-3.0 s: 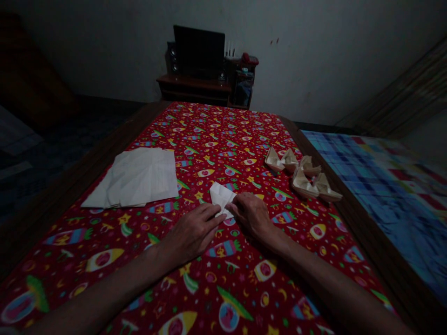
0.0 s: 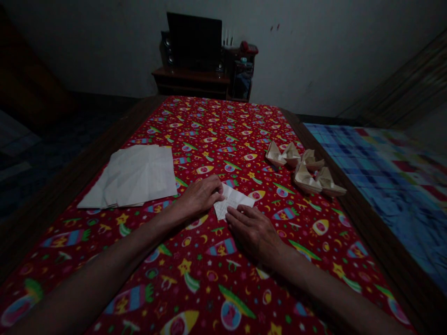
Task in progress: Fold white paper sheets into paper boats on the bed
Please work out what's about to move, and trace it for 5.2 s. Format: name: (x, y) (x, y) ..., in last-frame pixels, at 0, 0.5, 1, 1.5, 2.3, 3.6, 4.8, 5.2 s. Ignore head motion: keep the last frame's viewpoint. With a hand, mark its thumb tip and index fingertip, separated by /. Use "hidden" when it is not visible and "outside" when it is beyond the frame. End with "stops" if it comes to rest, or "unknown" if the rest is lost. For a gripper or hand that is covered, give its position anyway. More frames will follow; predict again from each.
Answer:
folded white paper sheet: (230, 200) (231, 199) (229, 198) (228, 196) (231, 200) (225, 209) stops
left hand: (222, 196)/(221, 195) (221, 196)/(222, 190) (209, 227)/(223, 211) (208, 227)/(222, 211) (224, 196)/(234, 186) (213, 206)/(211, 201) (212, 206)/(218, 199) (221, 202)/(219, 203)
right hand: (234, 226)/(225, 220) (231, 223)/(220, 212) (231, 222)/(220, 215) (232, 222)/(220, 215) (232, 222)/(222, 220) (236, 207)/(240, 198) (234, 208)/(234, 195) (237, 203)/(239, 203)

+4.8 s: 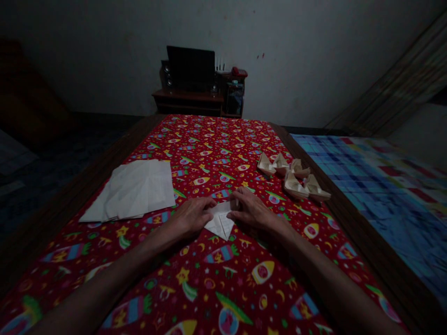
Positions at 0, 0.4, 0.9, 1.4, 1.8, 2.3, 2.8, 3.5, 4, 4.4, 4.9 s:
left hand: (209, 215)/(215, 208) (217, 211)/(216, 212) (213, 214)/(215, 216) (199, 221)/(209, 215) (214, 241)/(229, 222) (210, 241)/(216, 218) (198, 208)/(201, 207) (208, 218)/(205, 214) (211, 222)/(217, 216) (207, 215)/(207, 218) (209, 220)/(207, 221)
right hand: (230, 216)/(229, 203) (232, 211)/(234, 212) (238, 213)/(236, 216) (239, 222)/(234, 221) (237, 228)/(232, 227) (237, 225)/(233, 224) (235, 221)/(237, 222) (235, 219)/(238, 192) (237, 227)/(232, 212) (232, 220)/(228, 218) (229, 220)/(228, 221)

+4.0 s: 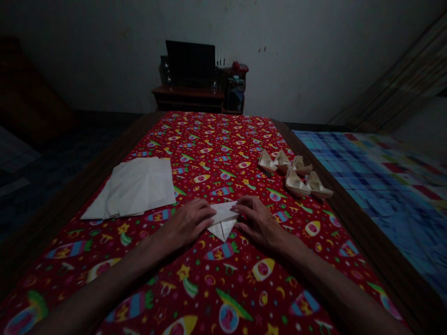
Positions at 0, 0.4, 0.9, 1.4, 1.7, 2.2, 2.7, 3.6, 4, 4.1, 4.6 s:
left hand: (212, 220)/(218, 213) (207, 213)/(207, 215) (209, 217)/(208, 218) (202, 222)/(205, 221) (197, 226)/(206, 221) (197, 230)/(203, 228) (180, 234)/(195, 231) (205, 247)/(216, 226) (195, 233)/(204, 221) (201, 223)/(207, 213) (214, 222)/(208, 220)
right hand: (237, 224)/(232, 209) (233, 217)/(229, 215) (229, 217)/(228, 219) (230, 225)/(227, 222) (230, 226)/(226, 222) (232, 227)/(227, 224) (235, 230)/(228, 226) (239, 240)/(227, 224) (240, 230)/(234, 220) (240, 229)/(233, 221) (240, 224)/(239, 207)

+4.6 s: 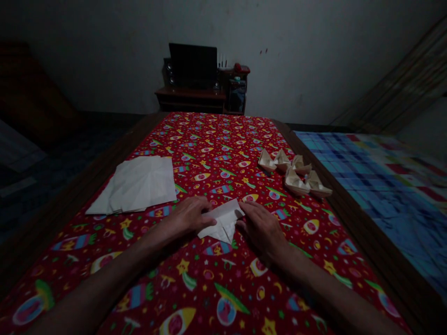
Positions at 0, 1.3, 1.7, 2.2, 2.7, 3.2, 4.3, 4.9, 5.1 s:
folded white paper sheet: (223, 220) (224, 211) (224, 208) (224, 209) (225, 209) (225, 208) (221, 208) (218, 206) (217, 202)
left hand: (214, 219)/(208, 217) (215, 223)/(221, 219) (213, 211)/(207, 216) (209, 208)/(201, 214) (217, 227)/(231, 215) (227, 240)/(233, 216) (199, 216)/(205, 205) (208, 212)/(207, 190) (218, 209)/(213, 196)
right hand: (240, 221)/(238, 205) (239, 225)/(234, 222) (239, 213)/(244, 221) (239, 212)/(246, 219) (240, 212)/(246, 219) (239, 225)/(229, 218) (230, 219)/(228, 218) (230, 213)/(226, 210) (228, 211)/(225, 211)

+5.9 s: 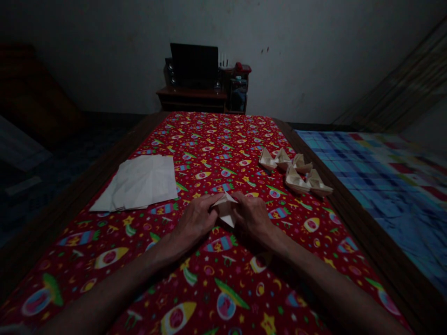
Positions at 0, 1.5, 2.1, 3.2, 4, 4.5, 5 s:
left hand: (214, 209)/(227, 196) (218, 211)/(217, 215) (220, 205)/(213, 209) (196, 223)/(219, 212) (218, 206)/(213, 213) (221, 200)/(221, 206) (219, 220)/(227, 207)
right hand: (235, 206)/(231, 198) (236, 213)/(237, 219) (237, 210)/(239, 215) (241, 223)/(233, 218) (240, 219)/(236, 215) (234, 207)/(229, 207) (236, 211)/(230, 210)

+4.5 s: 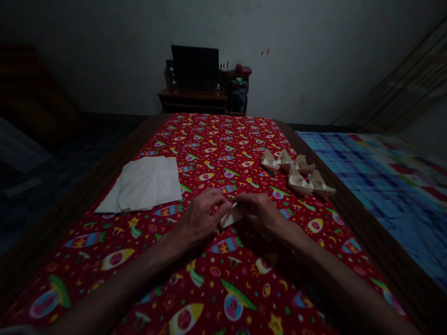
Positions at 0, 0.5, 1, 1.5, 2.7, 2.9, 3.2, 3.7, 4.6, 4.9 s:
left hand: (226, 201)/(226, 208) (223, 221)/(231, 208) (223, 230)/(234, 213) (223, 213)/(225, 213) (225, 212)/(222, 216) (226, 208)/(221, 214) (226, 207)/(219, 210) (231, 231)/(237, 212) (222, 219)/(226, 208) (218, 213)/(225, 205)
right hand: (239, 209)/(233, 208) (240, 212)/(234, 212) (240, 225)/(236, 225) (235, 230)/(229, 225) (238, 217)/(240, 224) (240, 214)/(243, 220) (240, 213)/(244, 217) (242, 213)/(244, 219) (243, 225)/(236, 221) (236, 218)/(236, 216)

